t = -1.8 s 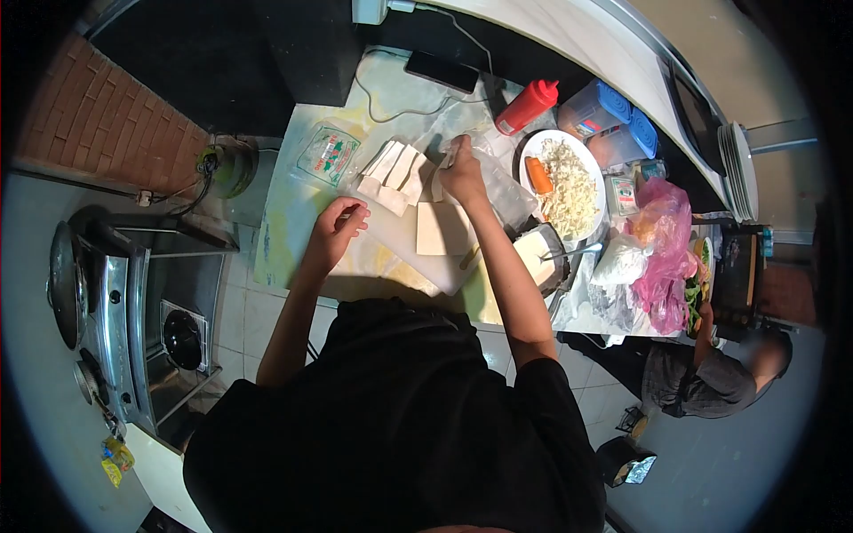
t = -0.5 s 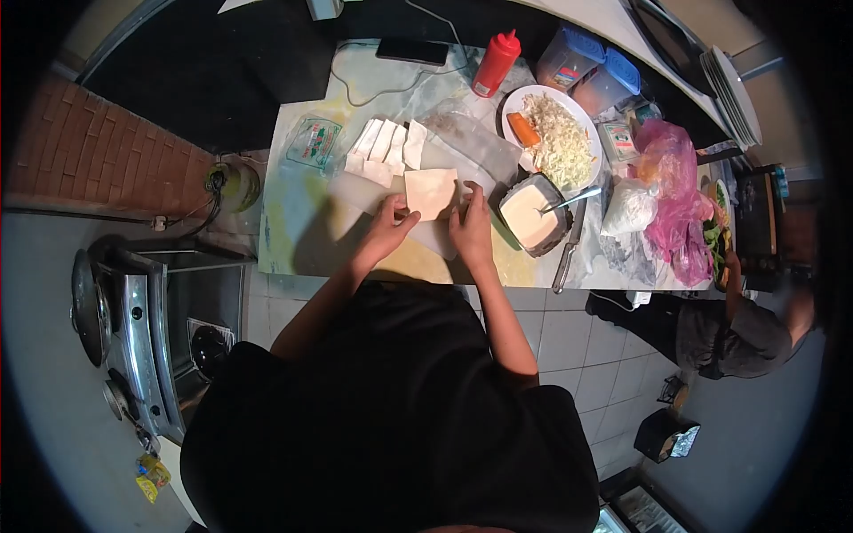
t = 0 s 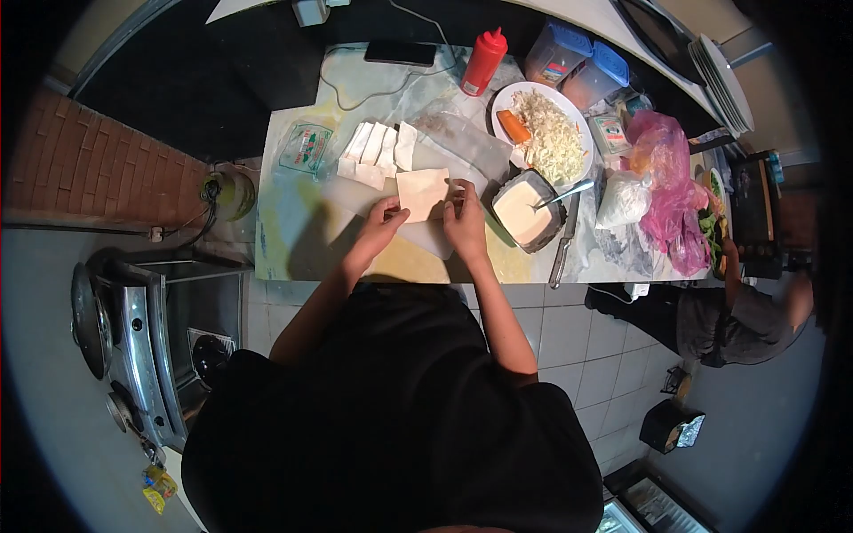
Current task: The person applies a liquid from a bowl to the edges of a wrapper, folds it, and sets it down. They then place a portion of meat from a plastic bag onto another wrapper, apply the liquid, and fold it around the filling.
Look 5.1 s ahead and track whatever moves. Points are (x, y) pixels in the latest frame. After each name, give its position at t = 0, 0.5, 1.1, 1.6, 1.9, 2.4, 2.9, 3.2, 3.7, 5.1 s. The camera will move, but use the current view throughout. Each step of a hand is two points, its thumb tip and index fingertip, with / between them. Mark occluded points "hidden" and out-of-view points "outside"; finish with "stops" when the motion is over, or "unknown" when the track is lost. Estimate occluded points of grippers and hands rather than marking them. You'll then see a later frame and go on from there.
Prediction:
clear plastic bag of meat: (461, 141) (461, 141) (461, 141) (455, 132) (434, 117) (477, 121) (488, 116) (492, 84) (498, 93) (484, 154)
left hand: (408, 211)/(400, 201) (406, 209)/(401, 199) (407, 206)/(397, 190) (399, 199)/(394, 198) (418, 194)/(417, 202) (400, 83)/(443, 68) (394, 47)/(465, 36) (382, 16)/outside (411, 23)/(469, 9) (454, 146)/(459, 130)
right hand: (450, 205)/(457, 183) (452, 207)/(454, 186) (454, 199)/(462, 180) (484, 154)/(492, 158) (454, 141)/(459, 144) (534, 189)/(519, 143) (499, 213)/(494, 163) (501, 160)/(485, 96) (522, 142)/(530, 83) (478, 177)/(474, 130)

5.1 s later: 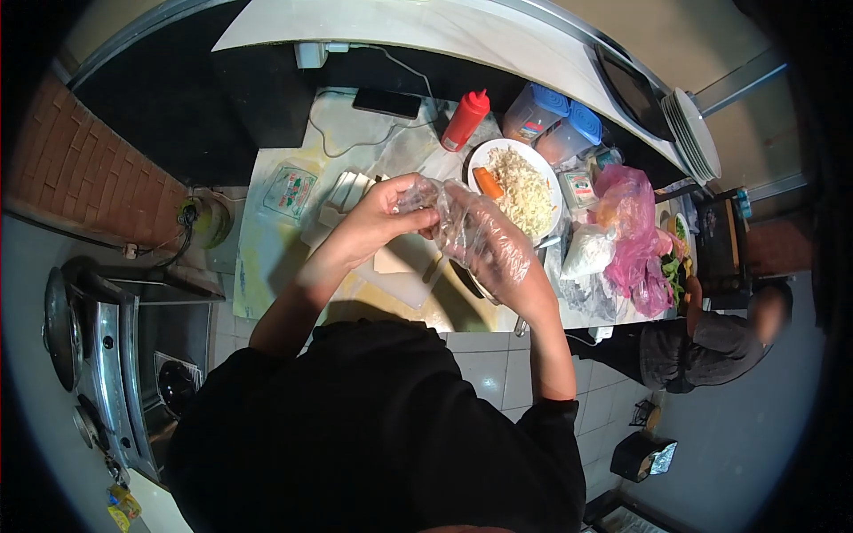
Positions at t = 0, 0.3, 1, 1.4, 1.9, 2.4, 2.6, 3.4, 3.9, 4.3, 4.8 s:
clear plastic bag of meat: (464, 224) (463, 221) (463, 214) (464, 223) (457, 223) (448, 227) (441, 220) (436, 185) stops
portion of brown meat filling: hidden hidden (455, 220) (453, 235) (459, 242) (450, 245) (450, 249) (419, 255) (396, 243) stops
left hand: (438, 215)/(443, 199) (434, 214)/(439, 197) (426, 206)/(433, 186) (438, 232)/(449, 210) (423, 226)/(429, 205) (416, 226)/(421, 205) (403, 205)/(408, 190) (395, 203)/(392, 193) (365, 252)/(369, 251) (365, 251)/(368, 245) (374, 252)/(371, 247)
right hand: (458, 246)/(459, 206) (461, 245)/(465, 205) (464, 231)/(469, 203) (456, 245)/(462, 218) (458, 241)/(464, 223) (450, 250)/(447, 225) (452, 258)/(448, 237) (415, 260)/(415, 249) (397, 254)/(396, 240) stops

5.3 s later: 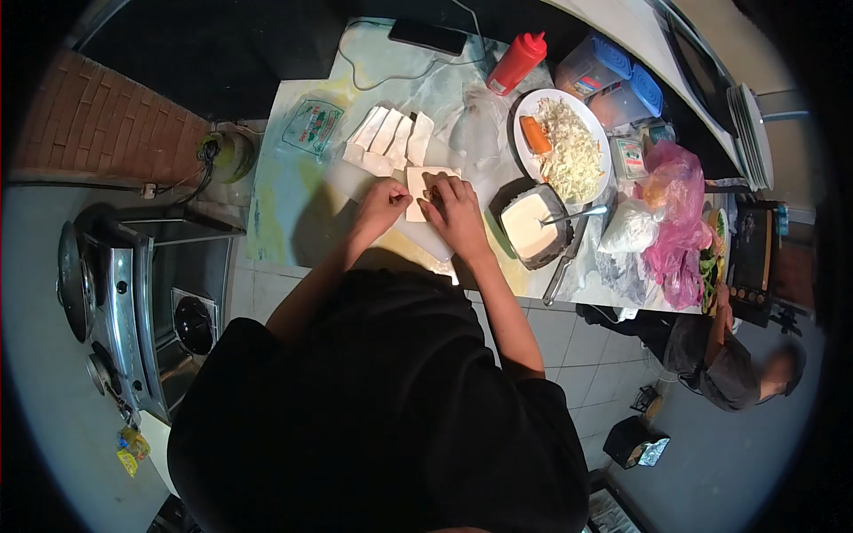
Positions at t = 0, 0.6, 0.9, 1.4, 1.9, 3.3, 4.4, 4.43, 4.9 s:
square dough wrapper: (428, 193) (438, 194) (438, 195) (439, 193) (440, 193) (453, 207) (471, 184) (471, 185) (478, 197)
left hand: (410, 198)/(406, 195) (422, 197)/(412, 189) (422, 198)/(417, 187) (420, 199)/(417, 189) (419, 199)/(415, 185) (408, 170)/(450, 172) (418, 149)/(473, 155) (417, 149)/(471, 154) (413, 159)/(462, 156)
right hand: (428, 203)/(431, 182) (464, 196)/(465, 183) (465, 195)/(467, 183) (463, 198)/(465, 185) (459, 195)/(463, 187) (454, 210)/(476, 191) (455, 244)/(467, 204) (456, 245)/(467, 206) (447, 237)/(469, 185)

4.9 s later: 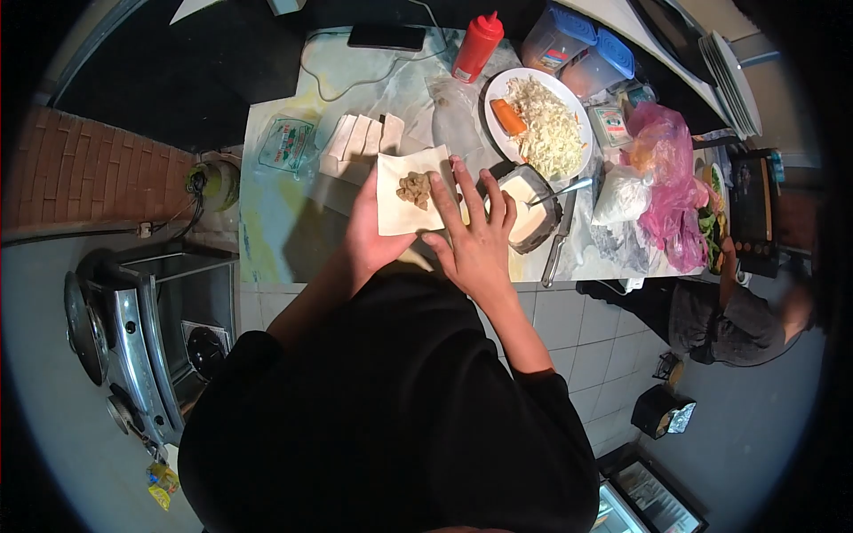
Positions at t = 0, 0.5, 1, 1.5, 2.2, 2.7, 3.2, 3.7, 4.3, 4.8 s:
square dough wrapper: (414, 192) (409, 194) (405, 193) (407, 194) (400, 190) (406, 191) (401, 189) (391, 187) stops
portion of brown meat filling: (414, 189) (409, 191) (405, 190) (407, 191) (397, 189) (405, 189) (400, 187) (390, 186) stops
left hand: (377, 162)/(424, 150) (376, 163)/(430, 153) (377, 160)/(427, 149) (376, 159)/(429, 147) (366, 158)/(416, 148) (379, 159)/(425, 151) (376, 157)/(422, 150) (366, 155)/(408, 147) stops
right hand: (424, 234)/(436, 179) (430, 245)/(442, 188) (437, 255)/(448, 197) (430, 246)/(437, 201) (564, 220)/(562, 210) (559, 241)/(559, 227) (565, 244)/(570, 231) (518, 216)/(517, 196) stops

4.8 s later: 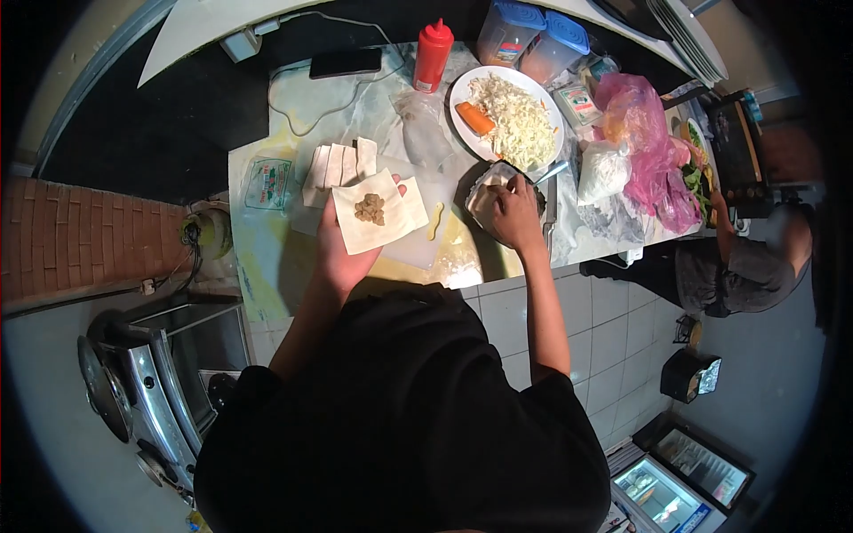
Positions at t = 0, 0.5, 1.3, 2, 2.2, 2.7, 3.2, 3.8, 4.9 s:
square dough wrapper: (371, 211) (393, 213) (431, 211) (434, 218) (433, 218) (430, 216) (424, 215) (400, 207) (417, 210)
portion of brown meat filling: (369, 209) (393, 211) (431, 210) (436, 216) (434, 219) (430, 216) (424, 215) (400, 207) (417, 207)
left hand: (342, 187)/(377, 168) (354, 184)/(407, 178) (396, 171)/(453, 179) (389, 176)/(451, 181) (387, 177)/(445, 183) (382, 175)/(445, 183) (377, 174)/(442, 177) (359, 172)/(420, 170) (379, 174)/(439, 180)
right hand: (499, 206)/(493, 190) (535, 198)/(525, 184) (537, 204)/(524, 186) (480, 235)/(471, 201) (480, 228)/(476, 190) (476, 245)/(467, 207) (475, 255)/(465, 220) (522, 220)/(511, 196) (529, 218)/(516, 195)

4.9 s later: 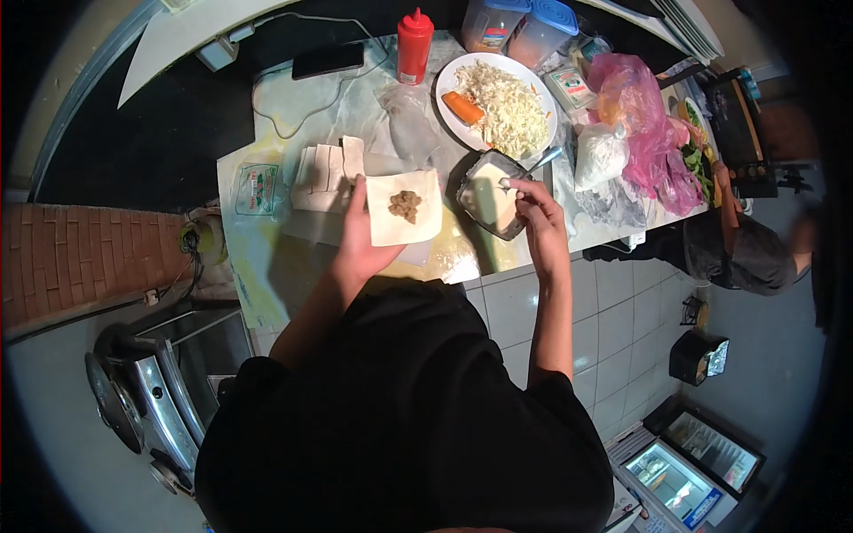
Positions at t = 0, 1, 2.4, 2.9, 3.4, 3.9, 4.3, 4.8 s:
square dough wrapper: (404, 208) (402, 201) (393, 198) (388, 196) (391, 193) (384, 193) (384, 192) (375, 194)
portion of brown meat filling: (404, 205) (404, 198) (394, 197) (388, 195) (391, 192) (381, 192) (382, 189) (372, 193)
left hand: (362, 173)/(425, 175) (353, 164)/(429, 161) (340, 163)/(411, 149) (336, 164)/(406, 149) (337, 160)/(409, 145) (331, 162)/(399, 143) (332, 163)/(397, 143) (315, 167)/(387, 147)
right hand: (522, 209)/(507, 186) (465, 252)/(444, 211) (452, 240)/(432, 201) (454, 247)/(433, 206) (460, 260)/(436, 216) (462, 263)/(438, 218) (463, 267)/(438, 217) (510, 216)/(500, 190)

